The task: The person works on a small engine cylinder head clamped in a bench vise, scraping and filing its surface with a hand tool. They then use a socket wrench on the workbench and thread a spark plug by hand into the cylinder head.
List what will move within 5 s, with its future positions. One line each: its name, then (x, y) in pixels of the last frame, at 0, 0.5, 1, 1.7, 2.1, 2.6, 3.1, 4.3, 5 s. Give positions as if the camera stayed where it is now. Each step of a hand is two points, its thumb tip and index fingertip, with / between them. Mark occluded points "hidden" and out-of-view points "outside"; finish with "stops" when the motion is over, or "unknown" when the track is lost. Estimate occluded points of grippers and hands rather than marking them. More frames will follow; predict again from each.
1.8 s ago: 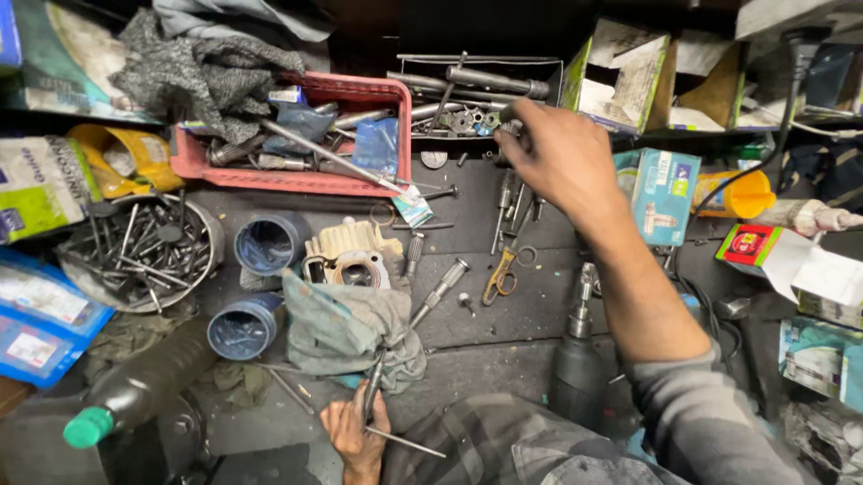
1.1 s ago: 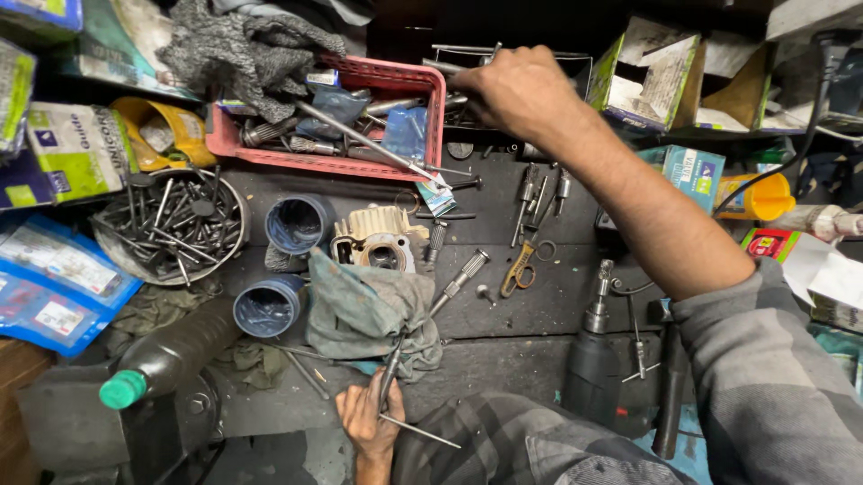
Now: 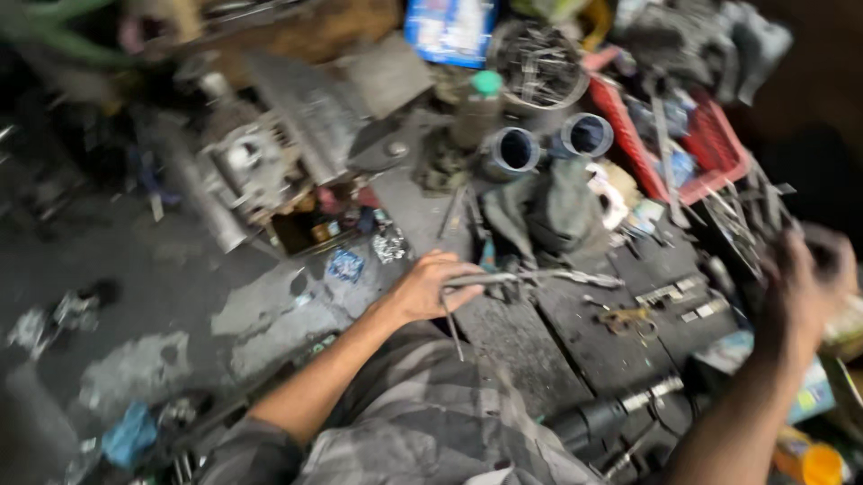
steel T-handle tool: (479, 279) (494, 312) (418, 326) (352, 307) (331, 271) (325, 271) (461, 297) (542, 367) (542, 367)
small round metal cutter head: hidden (605, 328) (493, 355) (395, 330) (359, 291) (361, 316) (616, 322) hidden hidden
thin steel pilot pin: (542, 273) (566, 328) (478, 344) (403, 336) (375, 301) (369, 328) (530, 319) (372, 305) (359, 306)
grey-green cloth rag: (546, 216) (546, 216) (546, 216) (546, 216) (546, 216) (546, 216) (546, 216) (561, 210) (555, 308)
left hand: (478, 293)/(482, 276) (498, 338)/(503, 316) (422, 356)/(428, 337) (328, 326)/(344, 315) (303, 283)/(323, 264) (319, 288)/(340, 278) (456, 315)/(475, 295) (365, 326)/(370, 300) (353, 312)/(356, 302)
right hand: (783, 240)/(787, 238) (590, 335)/(598, 312) (499, 368)/(496, 342) (404, 340)/(411, 324) (430, 301)/(389, 341) (403, 313)/(348, 341) (592, 313)/(610, 308) (535, 263)/(544, 257) (580, 311)/(591, 273)

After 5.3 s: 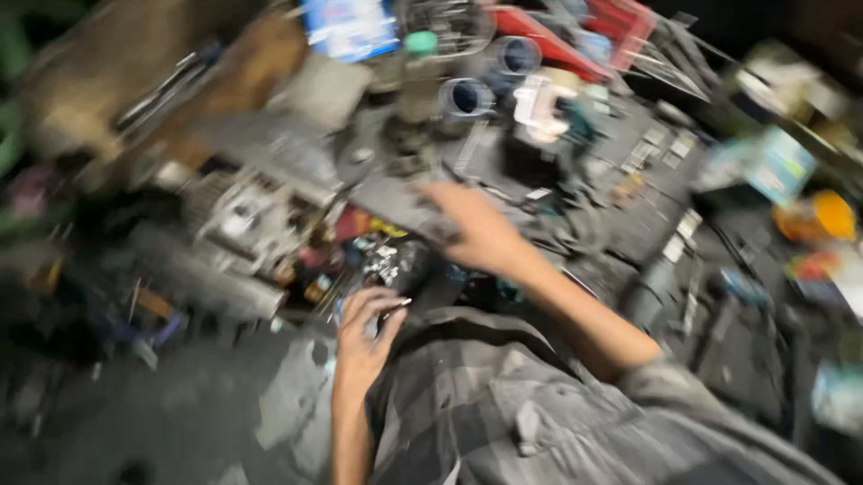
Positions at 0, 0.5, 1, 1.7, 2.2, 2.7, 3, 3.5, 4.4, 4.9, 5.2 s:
thin steel pilot pin: (401, 303) (416, 275) (512, 253) (498, 245) hidden hidden hidden hidden hidden hidden hidden
dirty white squeeze bottle with nozzle: hidden hidden outside outside (621, 211) (579, 220) (567, 218) (563, 246) (562, 233) (562, 238) (573, 231)
left hand: (401, 316)/(395, 306) (418, 279)/(417, 269) (513, 263)/(514, 249) (499, 250)/(502, 248) (601, 252)/(570, 210) (571, 253)/(522, 217) (553, 252)/(499, 225) (528, 247)/(504, 231) (530, 261)/(497, 224) (533, 263)/(495, 229) (545, 261)/(507, 228)
right hand: (444, 236)/(422, 191) (502, 250)/(509, 214) (862, 243)/outside outside (633, 225)/(687, 148) (657, 222)/(636, 178) (643, 218)/(619, 180) (648, 242)/(607, 218) (668, 233)/(610, 189) (676, 241)/(617, 209) (642, 205)/(625, 172)

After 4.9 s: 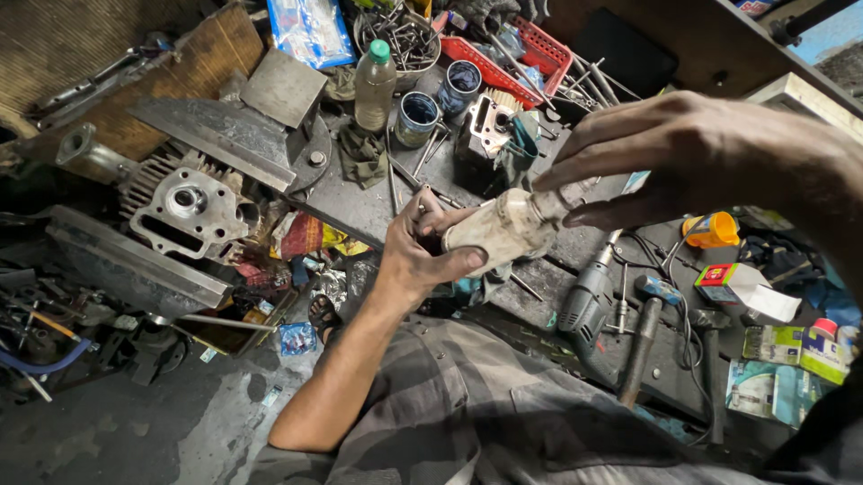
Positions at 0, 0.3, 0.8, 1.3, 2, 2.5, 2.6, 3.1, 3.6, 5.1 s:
dirty white squeeze bottle with nozzle: (502, 229) (511, 223) (498, 225) (504, 216) (512, 223) (514, 212) (513, 210) (511, 203) (515, 204) (495, 194)
left hand: (477, 256)/(441, 228) (487, 253)/(451, 224) (477, 247)/(442, 223) (482, 248)/(435, 231) (466, 227)/(460, 224) (492, 242)/(444, 231) (494, 241)/(441, 229) (485, 239)/(436, 219) (493, 240)/(444, 222) (482, 232)/(428, 217)
right hand: (597, 224)/(547, 195) (568, 196)/(552, 168) (598, 220)/(533, 204) (597, 206)/(558, 167) (594, 204)/(540, 163) (563, 184)/(580, 167) (561, 175)/(585, 168) (587, 194)/(552, 150) (564, 173)/(547, 135) (569, 188)/(530, 137)

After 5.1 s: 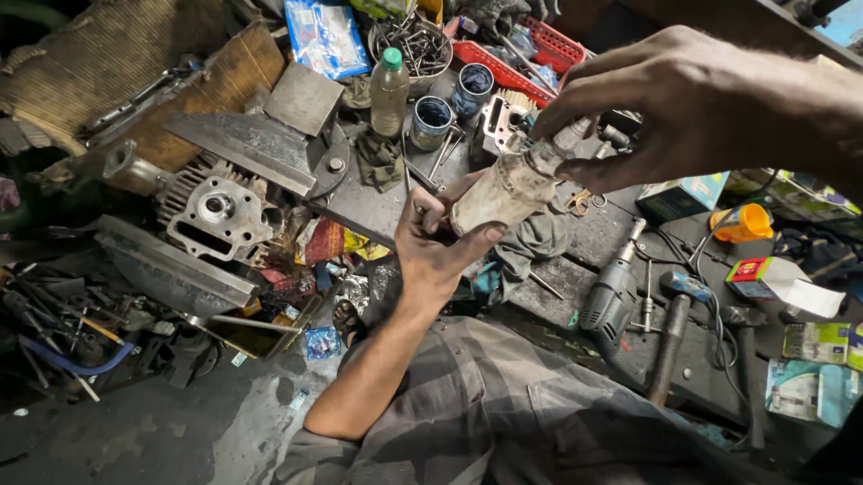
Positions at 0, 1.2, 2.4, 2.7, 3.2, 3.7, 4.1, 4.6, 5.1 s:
dirty white squeeze bottle with nozzle: (506, 193) (495, 201) (498, 217) (489, 219) (480, 215) (474, 209) (468, 202) (463, 195) (457, 191)
left hand: (494, 230)/(442, 217) (482, 239)/(434, 218) (456, 231)/(446, 231) (465, 252)/(451, 225) (460, 249)/(441, 226) (454, 241)/(421, 223) (455, 232)/(421, 217) (461, 236)/(408, 221) (452, 228)/(406, 219)
right hand: (579, 183)/(538, 134) (576, 203)/(529, 150) (563, 196)/(505, 164) (573, 209)/(514, 167) (567, 217)/(503, 168) (552, 198)/(499, 150) (543, 195)/(489, 149) (551, 160)/(509, 112) (565, 139)/(482, 114)

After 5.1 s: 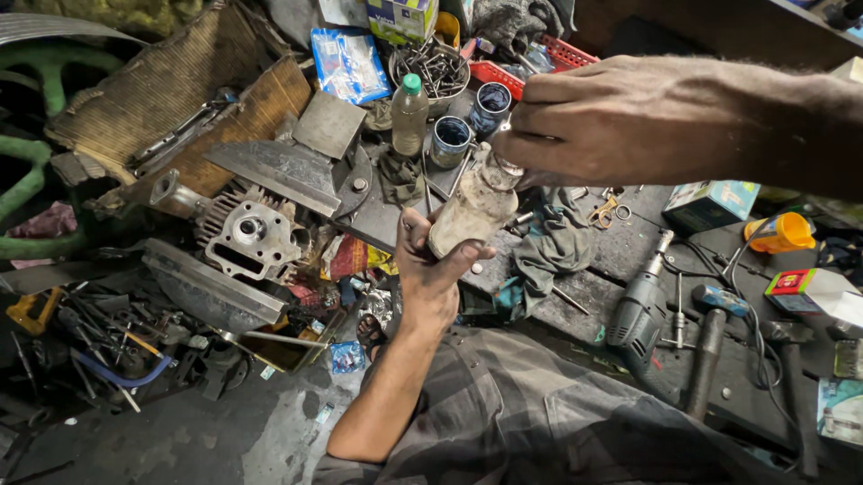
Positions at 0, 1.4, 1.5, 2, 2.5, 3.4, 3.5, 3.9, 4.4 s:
dirty white squeeze bottle with nozzle: (476, 209) (458, 219) (460, 219) (470, 208) (483, 210) (496, 229) (495, 228) (481, 227) (483, 228)
left hand: (472, 245)/(427, 236) (475, 256)/(420, 239) (477, 256)/(425, 236) (484, 246)/(425, 236) (466, 243)/(443, 226) (486, 257)/(452, 242) (485, 258)/(451, 244) (466, 261)/(438, 243) (466, 259)/(436, 242)
right hand: (582, 156)/(498, 136) (543, 161)/(475, 158) (540, 163)/(475, 158) (548, 166)/(502, 146) (548, 193)/(497, 159) (577, 214)/(510, 174) (581, 210)/(510, 172) (563, 221)/(494, 172) (564, 223)/(498, 172)

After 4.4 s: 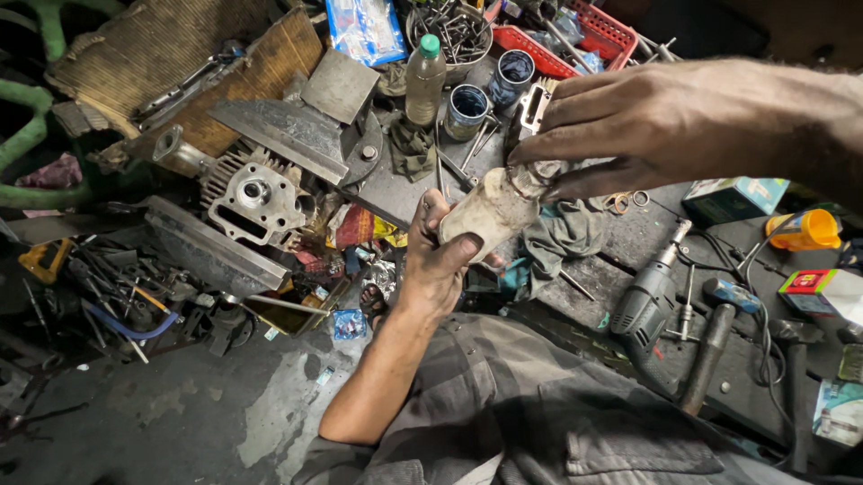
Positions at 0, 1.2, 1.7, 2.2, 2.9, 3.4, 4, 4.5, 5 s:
dirty white squeeze bottle with nozzle: (494, 210) (423, 177) (423, 160) (323, 148) (307, 159) (484, 120) (645, 213) outside hidden
left hand: (473, 242)/(443, 221) (381, 205)/(433, 182) (399, 246)/(361, 215) (326, 319)/(326, 318) (274, 333)/(277, 338) (265, 338)/(262, 346) (290, 283)/(293, 303) (351, 246)/(366, 268) (437, 259)/(426, 280)
right hand: (581, 210)/(514, 151) (495, 159)/(492, 91) (417, 197)/(417, 129) (336, 156)/(286, 150) (308, 148)/(275, 155) (470, 141)/(482, 105) (649, 220)/(641, 199) outside unknown

